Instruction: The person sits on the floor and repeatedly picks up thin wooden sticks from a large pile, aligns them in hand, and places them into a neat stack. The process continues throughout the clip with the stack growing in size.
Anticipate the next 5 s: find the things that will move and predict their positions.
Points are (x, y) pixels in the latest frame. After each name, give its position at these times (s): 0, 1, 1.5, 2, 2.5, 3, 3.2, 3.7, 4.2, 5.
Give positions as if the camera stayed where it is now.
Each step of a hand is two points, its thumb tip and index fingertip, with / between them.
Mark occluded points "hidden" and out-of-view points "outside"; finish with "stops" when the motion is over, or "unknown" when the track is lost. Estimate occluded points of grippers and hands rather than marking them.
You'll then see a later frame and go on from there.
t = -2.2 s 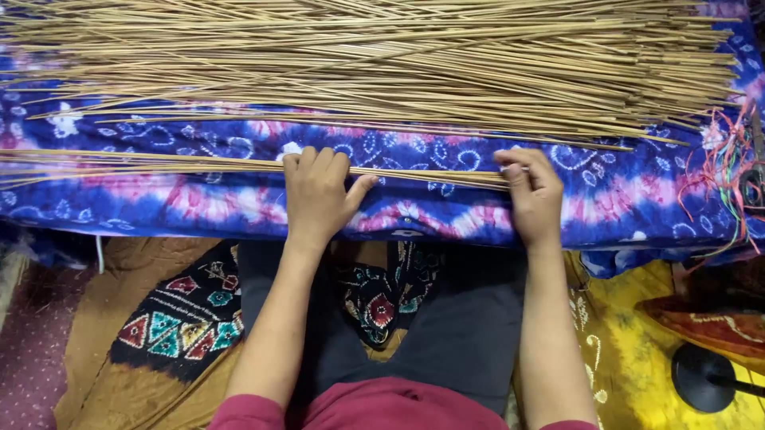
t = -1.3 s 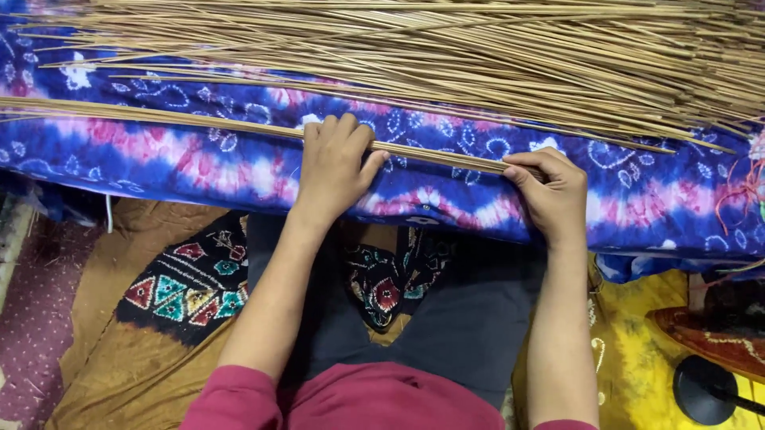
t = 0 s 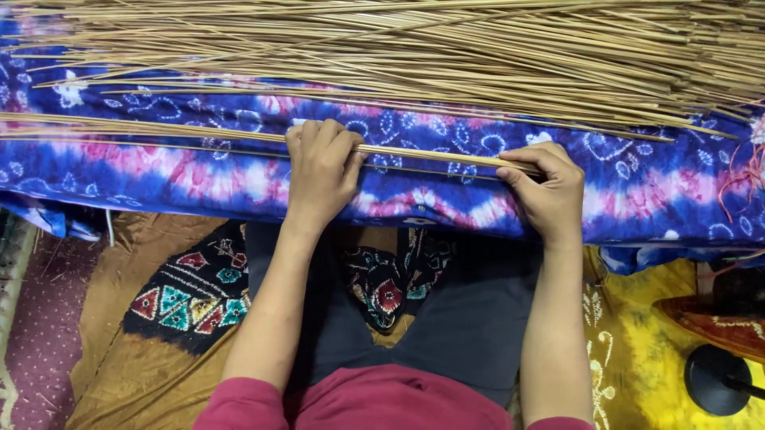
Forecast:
small bundle of thin wooden sticks: (261, 137) (264, 146) (268, 141) (270, 143) (265, 144) (263, 147) (263, 148) stops
right hand: (493, 168)/(502, 154) (498, 163)/(505, 153) (502, 161)/(513, 153) (510, 156)/(514, 148) (512, 156)/(517, 149) (509, 157)/(514, 150) stops

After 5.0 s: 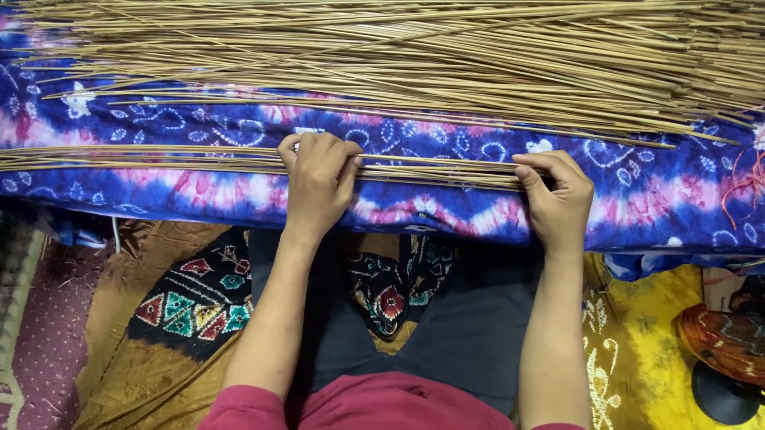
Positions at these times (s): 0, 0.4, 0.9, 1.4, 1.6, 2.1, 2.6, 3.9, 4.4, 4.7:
small bundle of thin wooden sticks: (263, 160) (264, 160) (264, 161) (260, 160) (256, 157) (261, 161) (249, 164) (278, 166) (292, 169) (288, 164)
left hand: (360, 154)/(361, 154) (364, 156)/(360, 151) (363, 156)/(357, 154) (359, 152)/(354, 153) (355, 149)/(354, 152) (369, 163)/(361, 144) (358, 188)/(342, 169) (342, 169)/(323, 173) (348, 159)/(327, 176) (367, 157)/(349, 175)
right hand: (512, 164)/(512, 160) (514, 164)/(514, 160) (510, 166)/(515, 162) (510, 163)/(512, 161) (511, 162)/(511, 159) (514, 173)/(508, 155) (498, 207)/(512, 198) (543, 196)/(544, 185) (611, 167)/(566, 147) (596, 169)/(527, 157)

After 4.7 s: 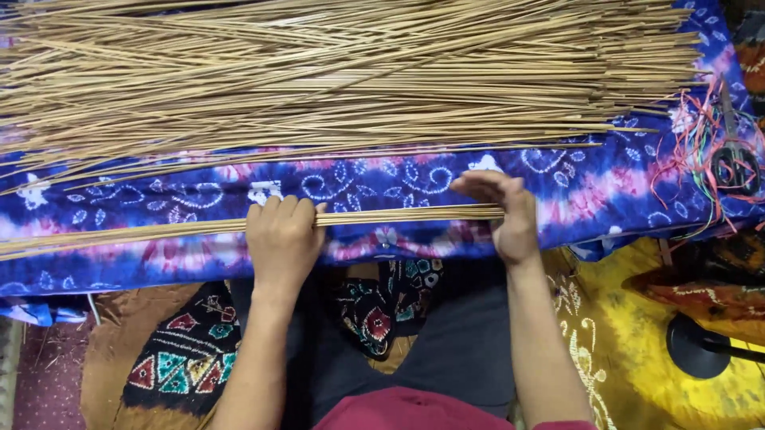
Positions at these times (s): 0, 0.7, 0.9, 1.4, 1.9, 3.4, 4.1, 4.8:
small bundle of thin wooden sticks: (245, 225) (224, 237) (243, 246) (241, 253) (205, 245) (243, 236) (247, 222) (243, 225)
left hand: (321, 202)/(306, 222) (334, 220)/(325, 230) (317, 241)/(294, 241) (343, 243)/(309, 244) (323, 234)/(296, 240) (318, 231)/(293, 226) (327, 217)/(314, 211) (311, 170)/(309, 162)
right hand: (523, 179)/(465, 176) (411, 228)/(407, 213) (440, 225)/(437, 220) (524, 196)/(468, 188) (505, 199)/(473, 184) (524, 185)/(480, 184) (430, 207)/(428, 197) (430, 203)/(431, 185)

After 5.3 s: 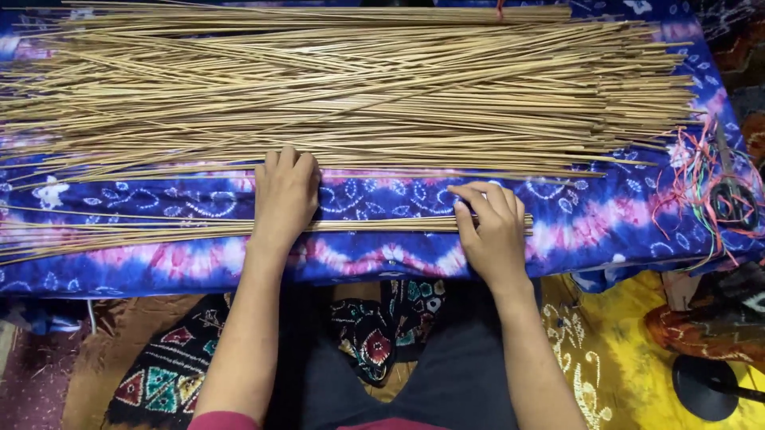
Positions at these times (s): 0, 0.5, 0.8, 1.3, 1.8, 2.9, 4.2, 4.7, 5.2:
single thin wooden stick: (311, 170) (313, 172) (308, 202) (278, 234) (283, 244) (379, 249) (281, 254) (367, 242) (283, 235)
left hand: (317, 177)/(312, 175) (314, 179)/(308, 177) (288, 204)/(276, 205) (297, 231)/(281, 237) (297, 240)/(280, 244) (350, 251)/(334, 259) (334, 250)/(320, 253) (309, 245)/(290, 247) (316, 232)/(304, 236)
right hand: (456, 205)/(449, 190) (447, 197)/(447, 175) (459, 187)/(466, 188) (437, 226)/(445, 223) (455, 230)/(455, 229) (404, 248)/(411, 249) (428, 244)/(433, 244) (453, 241)/(455, 239) (440, 234)/(441, 234)

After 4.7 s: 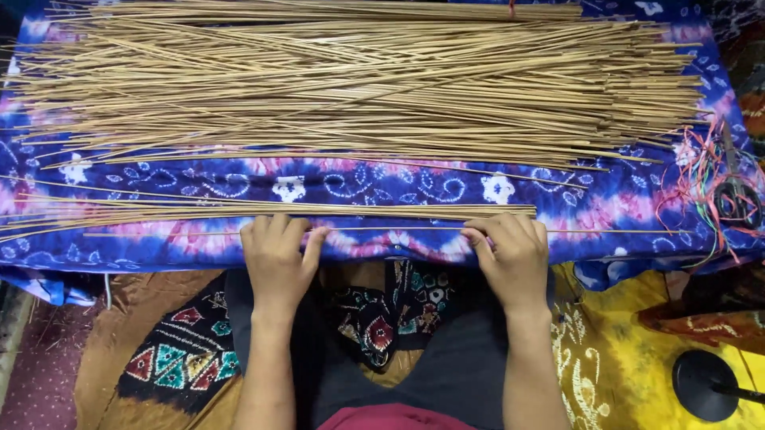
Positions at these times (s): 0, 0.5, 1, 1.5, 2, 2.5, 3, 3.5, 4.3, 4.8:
single thin wooden stick: (382, 228) (304, 217) (374, 234) (361, 236) (357, 201) (353, 197) (347, 194) (342, 195) (352, 199) (317, 202)
left hand: (327, 229)/(309, 230) (334, 216)/(323, 220) (381, 233)/(366, 240) (355, 237)/(343, 241) (339, 197)/(328, 203) (340, 196)/(331, 199) (342, 193)/(329, 196) (342, 194)/(328, 196) (339, 199)/(326, 203) (326, 199)/(320, 202)
right hand: (465, 231)/(466, 229) (453, 223)/(453, 223) (428, 237)/(427, 234) (441, 233)/(443, 232) (467, 199)/(470, 202) (458, 198)/(461, 199) (458, 193)/(459, 192) (456, 195)/(456, 194) (461, 195)/(462, 191) (463, 199)/(464, 196)

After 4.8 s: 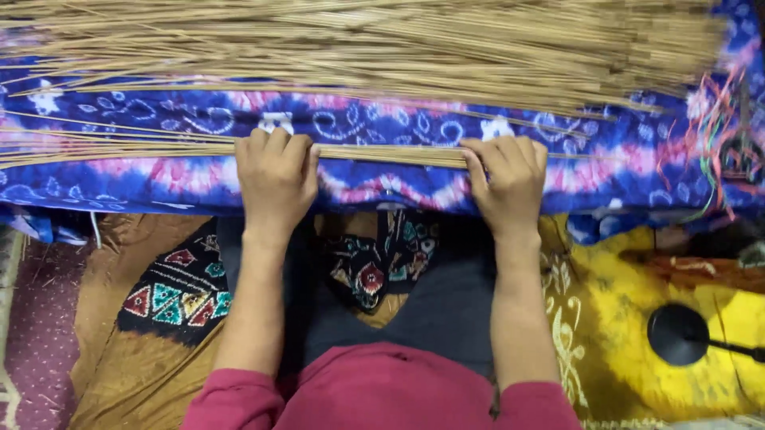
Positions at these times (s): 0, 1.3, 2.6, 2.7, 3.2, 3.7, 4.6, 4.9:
small bundle of thin wooden sticks: (263, 148) (263, 148) (263, 148) (254, 153) (275, 144) (242, 145) (239, 157) (245, 158)
single thin wooden stick: (305, 147) (283, 170) (265, 163) hidden hidden hidden hidden hidden
left hand: (315, 144)/(307, 148) (372, 169)/(356, 172) (328, 162)/(318, 163) (294, 153)/(281, 155) (328, 152)/(314, 149) (348, 170)/(322, 161) (318, 150)/(307, 167) (317, 156)/(308, 174)
right hand: (461, 148)/(463, 146) (424, 168)/(424, 166) (438, 179)/(432, 173) (459, 171)/(455, 164) (472, 163)/(471, 159) (470, 189)/(486, 180) (439, 187)/(458, 158) (523, 143)/(470, 130)

